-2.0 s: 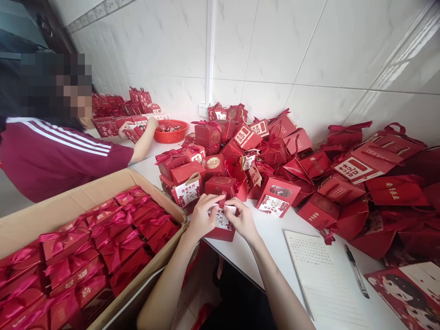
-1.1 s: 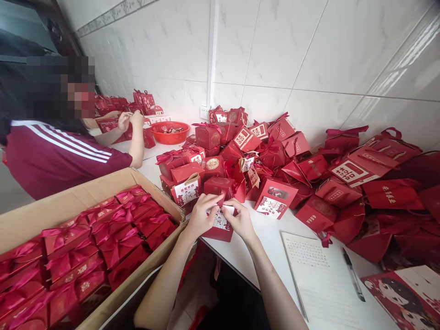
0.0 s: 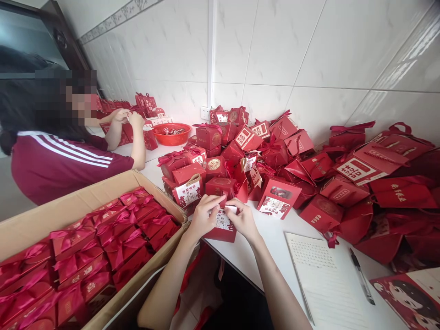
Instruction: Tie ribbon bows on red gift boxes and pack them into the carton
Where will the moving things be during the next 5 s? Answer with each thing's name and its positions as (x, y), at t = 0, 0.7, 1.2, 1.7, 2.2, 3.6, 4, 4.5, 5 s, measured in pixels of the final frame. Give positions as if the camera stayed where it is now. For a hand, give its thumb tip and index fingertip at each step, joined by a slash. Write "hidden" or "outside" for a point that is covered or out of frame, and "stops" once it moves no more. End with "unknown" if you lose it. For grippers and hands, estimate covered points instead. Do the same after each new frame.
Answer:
red gift box with white wedding-couple card and loop handle: (222, 225) (228, 227) (269, 232) (298, 243) (309, 237) (283, 235) (271, 217) (265, 205) (284, 214)
left hand: (218, 204)/(227, 195) (220, 209)/(226, 194) (253, 240)/(244, 213) (278, 244)/(266, 226) (288, 246)/(269, 221) (325, 278)/(266, 207) (280, 249)/(242, 200) (247, 222)/(234, 195) (261, 241)/(248, 206)
right hand: (226, 207)/(222, 207) (233, 209)/(230, 209) (294, 215)/(289, 215) (317, 208)/(307, 208) (336, 211)/(321, 200) (283, 225)/(278, 220) (282, 215)/(275, 215) (296, 209)/(285, 208) (313, 208)/(303, 202)

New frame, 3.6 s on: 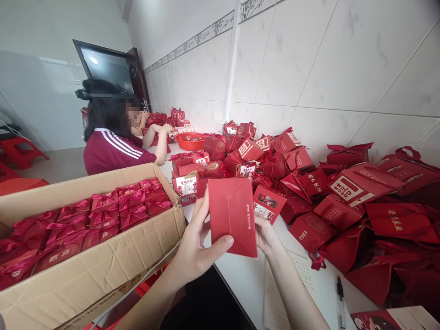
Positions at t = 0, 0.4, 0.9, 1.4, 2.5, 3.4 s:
red gift box with white wedding-couple card and loop handle: (232, 216) (230, 204) (230, 196) (241, 204) (248, 216) (240, 199)
left hand: (232, 233)/(213, 186) (214, 214)/(205, 183) (207, 201)/(208, 184) (208, 211)/(216, 194) (225, 236)/(218, 199) (229, 225)/(217, 200)
right hand: (244, 216)/(242, 213) (246, 210)/(244, 211) (254, 204)/(251, 205) (268, 205)/(266, 202) (277, 206)/(289, 190) (233, 294)/(223, 243)

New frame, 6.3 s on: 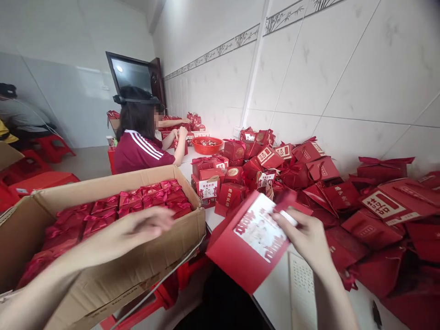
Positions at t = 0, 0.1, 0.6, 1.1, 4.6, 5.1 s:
red gift box with white wedding-couple card and loop handle: (250, 241) (232, 241) (215, 227) (202, 216) (171, 197) (172, 199)
right hand: (273, 215)/(285, 234) (251, 208)/(264, 224) (231, 189)/(231, 196) (211, 185)/(214, 190) unknown

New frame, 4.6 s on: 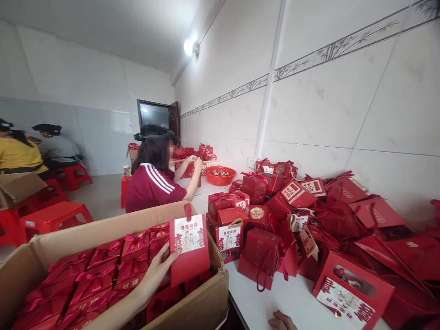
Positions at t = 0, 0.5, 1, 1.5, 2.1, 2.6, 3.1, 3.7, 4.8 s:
red gift box with white wedding-couple card and loop handle: (188, 247) (189, 251) (192, 249) (182, 269) (179, 275) (182, 277) (182, 275) (179, 281) (187, 276)
left hand: (182, 247)/(181, 239) (182, 248)/(183, 241) (182, 253)/(181, 238) (170, 274)/(179, 250) (187, 227)/(182, 229) (184, 234)/(194, 218) (184, 234)/(195, 217) stops

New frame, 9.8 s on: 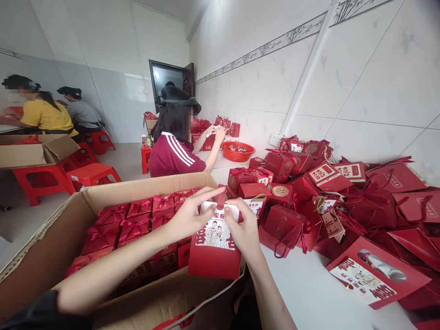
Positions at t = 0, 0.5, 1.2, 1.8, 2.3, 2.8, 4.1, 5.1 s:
red gift box with white wedding-couple card and loop handle: (216, 242) (216, 241) (215, 241) (211, 247) (211, 234) (213, 239) outside outside
left hand: (215, 205)/(228, 188) (215, 207)/(227, 188) (218, 204)/(227, 193) (218, 206)/(226, 198) (216, 205)/(222, 205) (213, 203)/(223, 198) outside/(259, 308) (217, 304)/(225, 301)
right hand: (226, 208)/(222, 207) (225, 208)/(222, 208) (225, 207)/(223, 207) (224, 209)/(220, 212) (222, 209)/(218, 210) (222, 208)/(218, 208) outside outside

